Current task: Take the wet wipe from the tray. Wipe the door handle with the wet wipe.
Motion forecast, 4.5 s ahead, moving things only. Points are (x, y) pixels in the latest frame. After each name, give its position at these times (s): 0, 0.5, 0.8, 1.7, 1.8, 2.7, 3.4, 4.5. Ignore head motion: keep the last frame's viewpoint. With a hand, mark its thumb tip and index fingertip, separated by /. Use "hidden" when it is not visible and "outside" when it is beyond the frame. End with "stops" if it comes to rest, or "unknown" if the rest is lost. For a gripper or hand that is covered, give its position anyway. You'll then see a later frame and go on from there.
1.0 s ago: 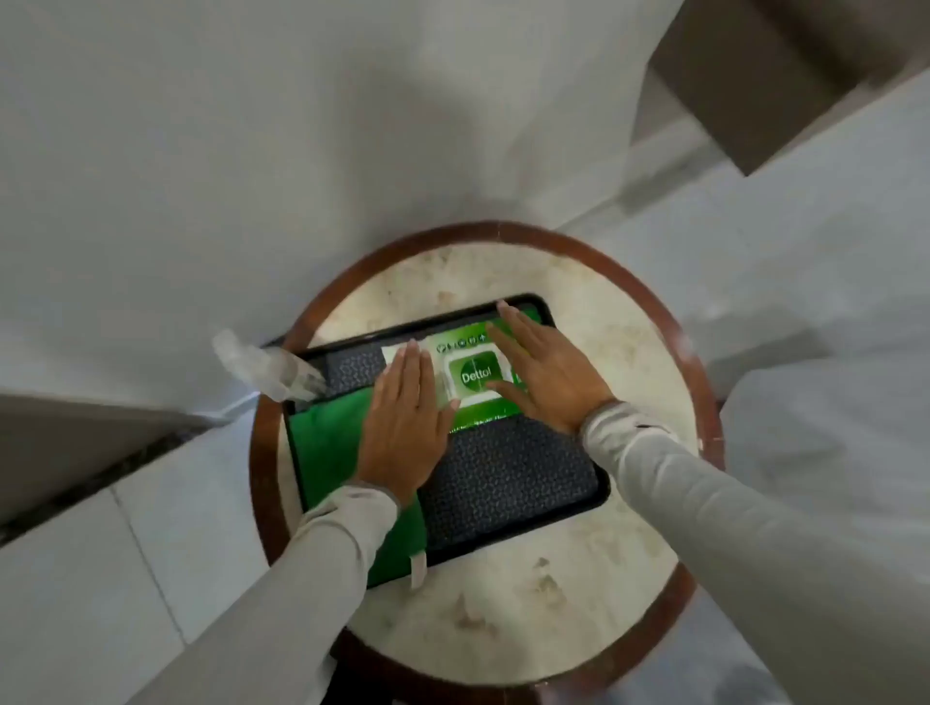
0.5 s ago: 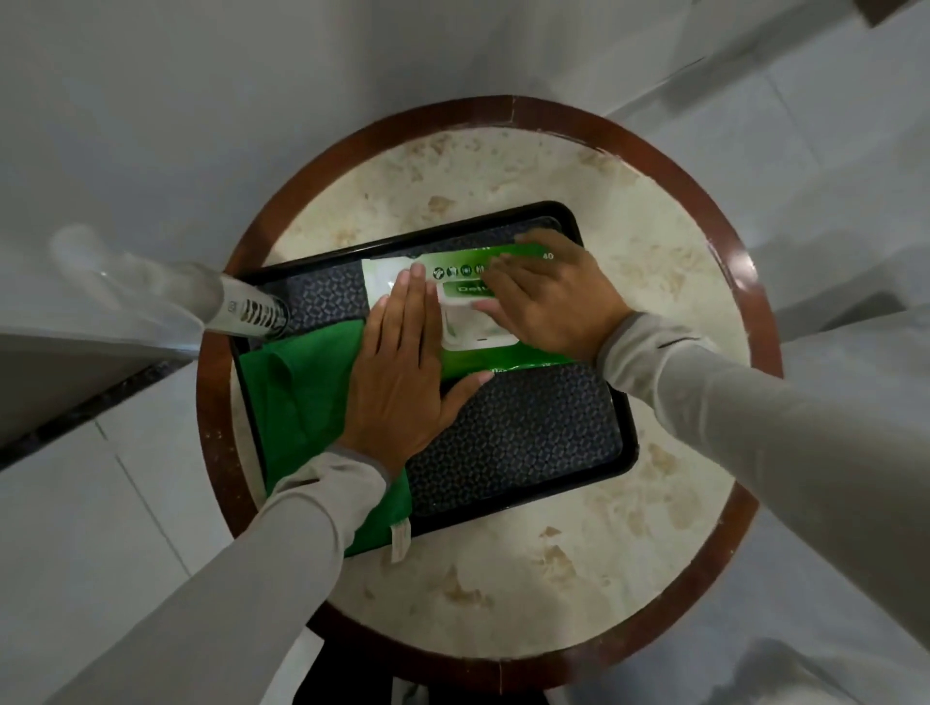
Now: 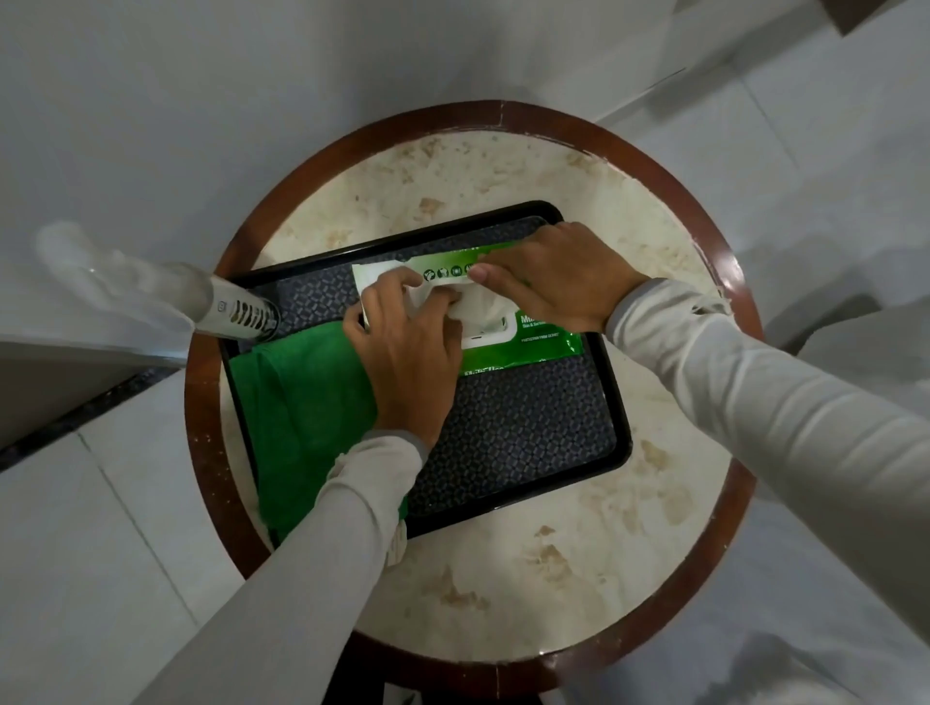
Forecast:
white wet wipe: (474, 307) (397, 385) hidden hidden hidden hidden hidden hidden
green Dettol wipes pack: (468, 310) (466, 314) (432, 341) stops
left hand: (447, 315)/(437, 300) (380, 396)/(373, 414) unknown
right hand: (471, 268)/(493, 281) (484, 354)/(494, 311) unknown

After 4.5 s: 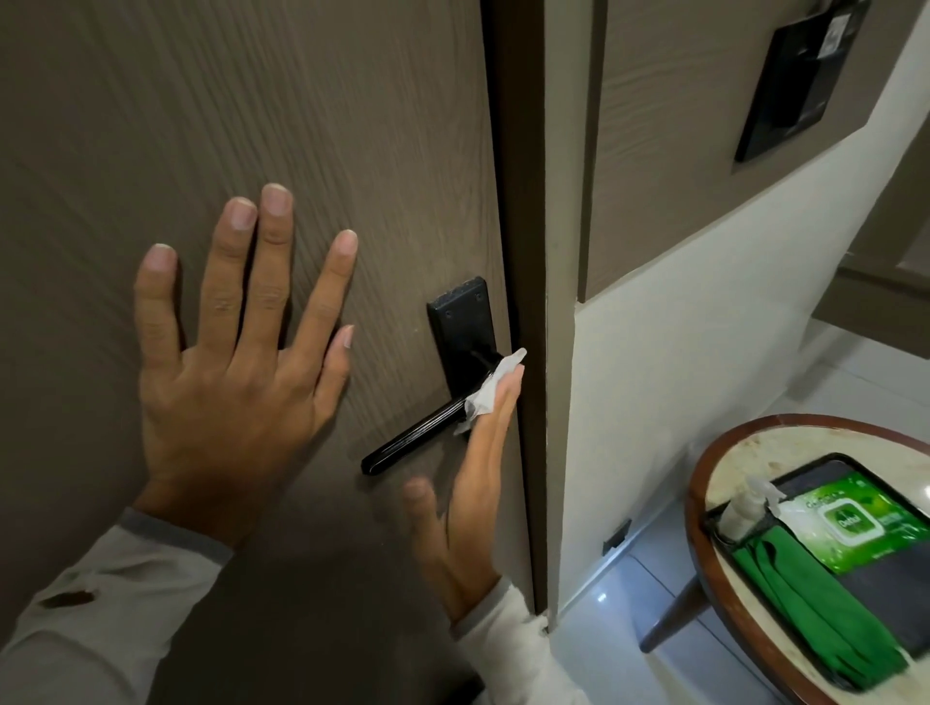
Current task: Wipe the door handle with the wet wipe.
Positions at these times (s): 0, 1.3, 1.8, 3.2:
white wet wipe: (491, 388) (407, 432) (475, 359) (422, 442)
right hand: (424, 444)/(510, 371) (298, 552)/(346, 466) (412, 439)/(477, 345) (413, 500)/(410, 454)

